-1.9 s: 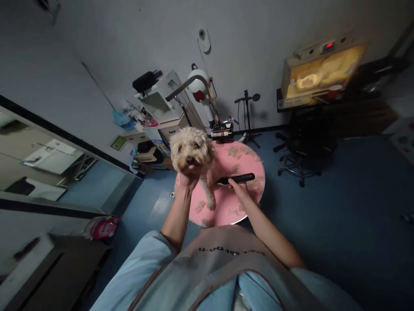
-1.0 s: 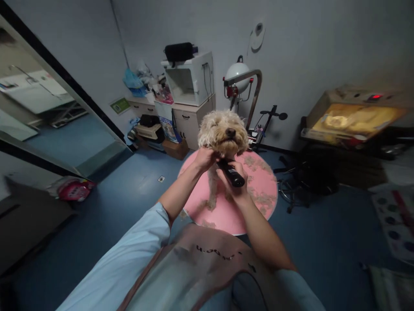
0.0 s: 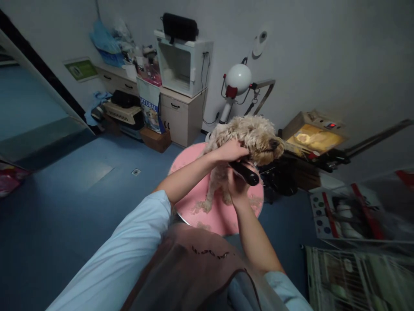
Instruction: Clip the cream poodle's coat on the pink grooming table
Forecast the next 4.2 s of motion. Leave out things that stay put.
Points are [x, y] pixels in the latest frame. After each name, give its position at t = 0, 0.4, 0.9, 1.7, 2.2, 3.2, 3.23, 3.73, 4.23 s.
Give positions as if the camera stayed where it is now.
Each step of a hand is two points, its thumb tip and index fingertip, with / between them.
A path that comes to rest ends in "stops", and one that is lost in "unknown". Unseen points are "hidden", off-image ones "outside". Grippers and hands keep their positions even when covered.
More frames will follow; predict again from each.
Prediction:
black electric hair clipper: [245, 172] [242, 168] [231, 175] [241, 185] [239, 197] [235, 196] [237, 196] [229, 199] [226, 196]
cream poodle: [239, 145] [238, 142] [244, 145] [252, 149] [256, 155] [259, 160] [260, 159] [264, 159] [256, 157]
left hand: [246, 153]/[244, 156] [255, 155]/[253, 156] unknown
right hand: [228, 170]/[238, 165] [226, 168]/[232, 164] [221, 179]/[223, 175] [233, 188]/[233, 180] [236, 196]/[235, 190] [228, 196]/[227, 191] [228, 195]/[228, 190] [225, 200]/[226, 193] [226, 199]/[224, 189]

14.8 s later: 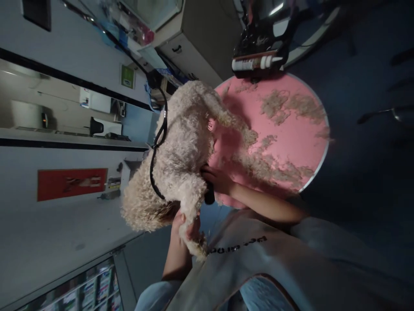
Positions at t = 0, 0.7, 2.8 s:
black electric hair clipper: [208, 188] [219, 208] [233, 123]
cream poodle: [176, 157] [164, 152] hidden
left hand: [183, 215]/[198, 214] [190, 219]/[207, 212] unknown
right hand: [205, 182]/[200, 180] [208, 190]/[204, 189] [211, 127]/[213, 111]

